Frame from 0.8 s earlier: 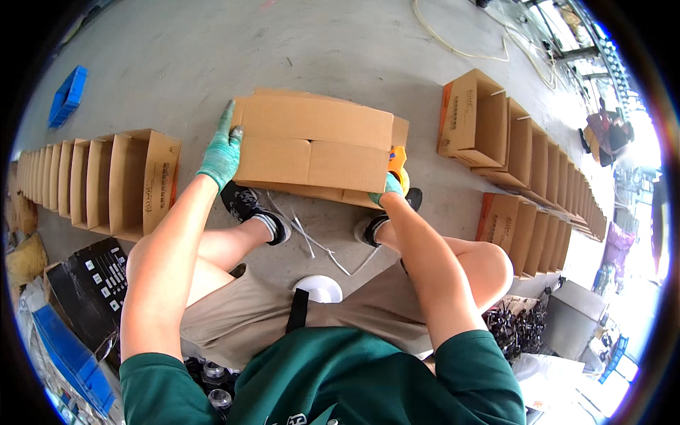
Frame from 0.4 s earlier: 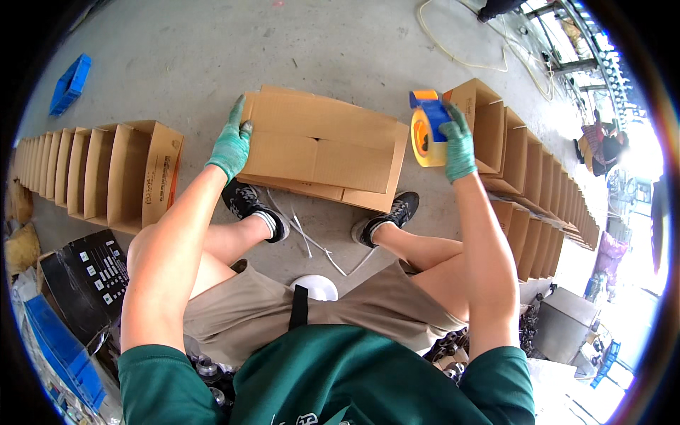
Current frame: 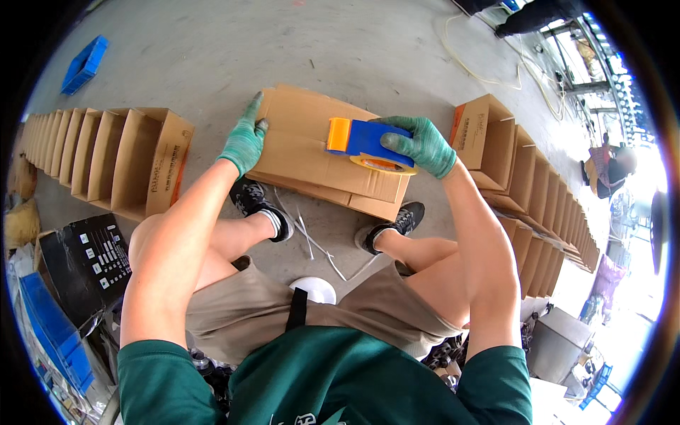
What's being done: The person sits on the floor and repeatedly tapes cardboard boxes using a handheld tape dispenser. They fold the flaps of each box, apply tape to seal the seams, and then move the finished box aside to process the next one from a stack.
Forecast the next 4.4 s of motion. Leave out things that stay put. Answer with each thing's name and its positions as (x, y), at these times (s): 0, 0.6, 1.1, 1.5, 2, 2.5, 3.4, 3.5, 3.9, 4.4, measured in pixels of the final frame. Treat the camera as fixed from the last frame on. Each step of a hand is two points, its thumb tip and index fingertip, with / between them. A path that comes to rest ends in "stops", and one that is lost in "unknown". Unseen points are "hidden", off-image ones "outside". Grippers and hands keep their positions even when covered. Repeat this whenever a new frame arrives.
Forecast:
brown cardboard box with orange stripe: (322, 141) (315, 146) (313, 144) (313, 144) (313, 143) (331, 144) (337, 142) (338, 144) stops
blue and orange tape dispenser: (370, 145) (375, 143) (361, 138) (349, 139) (348, 138) (456, 178) (423, 179) (426, 182) (432, 183) (401, 168)
left hand: (264, 123)/(261, 95) (316, 122)/(332, 139) (245, 105)/(242, 112) (236, 121)/(241, 124) (267, 113)/(274, 99) (280, 124)/(272, 96) (373, 158)/(387, 143) (402, 172)/(410, 161) (410, 176)/(406, 165) (318, 135)/(308, 94)
right hand: (382, 141)/(375, 126) (391, 141)/(387, 140) (372, 145)/(376, 138) (353, 141)/(366, 143) (349, 139)/(364, 141) (462, 181)/(466, 177) (425, 186)/(424, 166) (429, 188)/(426, 169) (412, 199)/(413, 184) (400, 158)/(399, 158)

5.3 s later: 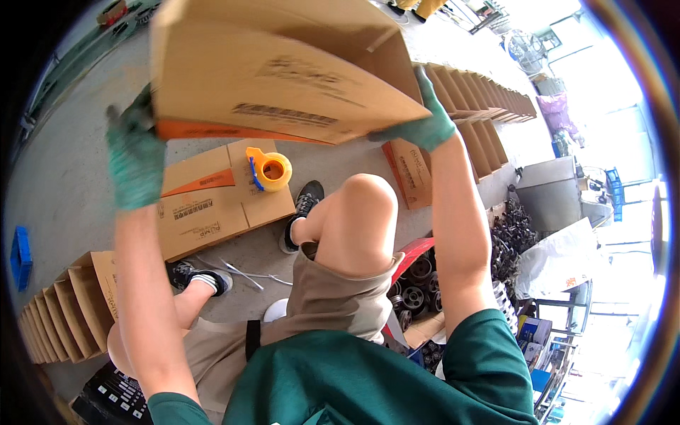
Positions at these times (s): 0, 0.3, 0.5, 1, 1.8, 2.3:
brown cardboard box with orange stripe: (287, 74) (376, 125) (395, 175) (391, 165) (415, 167) (381, 150)
left hand: (114, 110)/(142, 121) (301, 113)/(307, 111) (249, 137)/(254, 129) (150, 213)/(151, 210) (151, 228)/(149, 225) (164, 236)/(157, 229)
right hand: (407, 83)/(385, 73) (434, 184)/(424, 180) (412, 219)/(408, 213) (385, 193)/(387, 167) (413, 166)/(413, 161) (266, 193)/(256, 181)

